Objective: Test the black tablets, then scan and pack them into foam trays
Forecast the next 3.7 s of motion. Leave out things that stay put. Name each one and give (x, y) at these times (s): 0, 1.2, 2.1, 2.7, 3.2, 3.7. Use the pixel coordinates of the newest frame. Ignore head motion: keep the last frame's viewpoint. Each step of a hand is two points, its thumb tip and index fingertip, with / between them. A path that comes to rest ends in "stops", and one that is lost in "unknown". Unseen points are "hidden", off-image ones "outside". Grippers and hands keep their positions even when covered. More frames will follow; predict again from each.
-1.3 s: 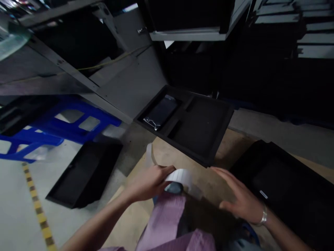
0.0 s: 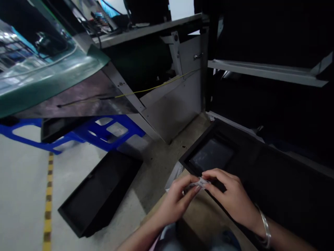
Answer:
white barcode label strip: (196, 184) (174, 163) (186, 170) (206, 186) (222, 204) (241, 218)
black foam tray: (261, 178) (261, 178) (253, 178) (321, 211) outside outside
left hand: (201, 188)/(202, 190) (172, 161)/(172, 167) (186, 168)/(183, 176) (209, 184)/(206, 191) (224, 199)/(224, 198) (241, 212)/(237, 219)
right hand: (206, 185)/(202, 180) (200, 167)/(199, 170) (229, 180)/(235, 181) (330, 224)/outside unknown

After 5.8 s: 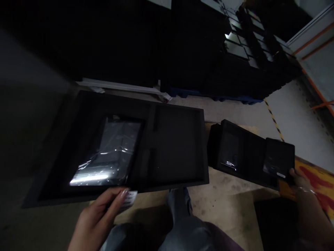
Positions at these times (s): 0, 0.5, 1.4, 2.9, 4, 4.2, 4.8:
white barcode label strip: (138, 201) (118, 210) (35, 242) (209, 193) (111, 207) (104, 209) (105, 226)
black foam tray: (136, 146) (136, 146) (136, 146) (252, 158) (241, 154) stops

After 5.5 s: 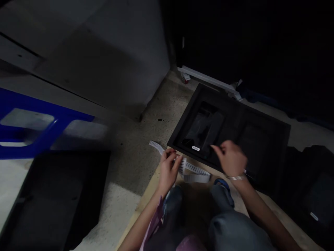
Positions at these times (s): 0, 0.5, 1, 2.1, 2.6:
white barcode label strip: (185, 167) (183, 153) (199, 165) (194, 162) (204, 160)
black foam tray with two tablets: (231, 138) (235, 128) (238, 125) stops
left hand: (179, 156)/(180, 161) (183, 132)/(182, 139) (226, 174)/(212, 185) (224, 161)/(219, 167) (220, 152)/(216, 160)
right hand: (219, 147)/(229, 146) (275, 152)/(282, 156) (219, 181)/(218, 181) (240, 171)/(236, 172) (236, 161)/(235, 163)

